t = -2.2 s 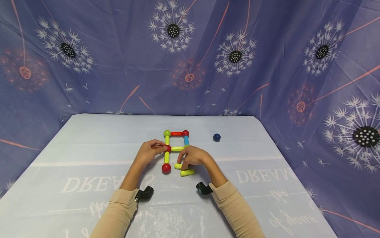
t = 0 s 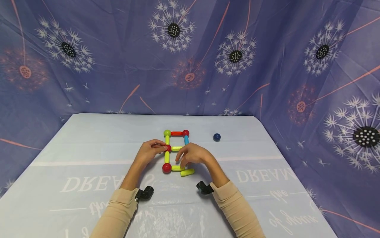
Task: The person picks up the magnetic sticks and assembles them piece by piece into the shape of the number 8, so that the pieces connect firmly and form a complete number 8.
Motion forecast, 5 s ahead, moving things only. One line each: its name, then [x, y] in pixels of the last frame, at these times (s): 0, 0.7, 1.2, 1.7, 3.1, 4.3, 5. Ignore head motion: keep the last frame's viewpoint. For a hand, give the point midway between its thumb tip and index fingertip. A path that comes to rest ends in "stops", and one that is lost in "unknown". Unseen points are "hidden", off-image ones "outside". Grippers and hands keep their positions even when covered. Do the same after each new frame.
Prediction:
dark blue magnetic ball: [217, 138] [217, 138] [217, 138] hidden [217, 137] [214, 140] [203, 143]
left hand: [165, 147] [165, 147] [162, 149] [168, 165] [168, 167] stops
right hand: [179, 166] [184, 155] [190, 146] [202, 135] [218, 135] [214, 138] [202, 143]

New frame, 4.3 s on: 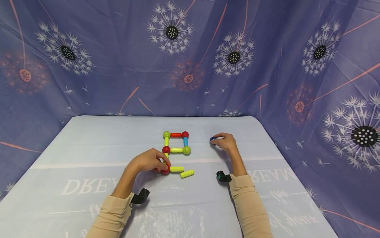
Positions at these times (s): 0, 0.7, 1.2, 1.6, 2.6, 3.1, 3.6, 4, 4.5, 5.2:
dark blue magnetic ball: [213, 141] [202, 144] [194, 153] [189, 160] [188, 168] stops
right hand: [213, 139] [201, 144] [192, 154] [188, 161] [187, 168] [187, 170] [188, 169] [188, 169] [185, 164] [182, 175]

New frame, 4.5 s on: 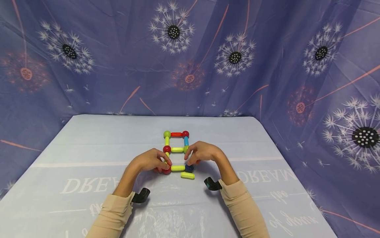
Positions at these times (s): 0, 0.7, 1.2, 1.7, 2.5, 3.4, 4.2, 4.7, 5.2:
yellow-green magnetic stick: [188, 175] [188, 175] [187, 176] [187, 179] [186, 175] [189, 156] stops
right hand: [186, 164] [183, 174] [186, 180] [185, 182] [181, 177] [186, 154] stops

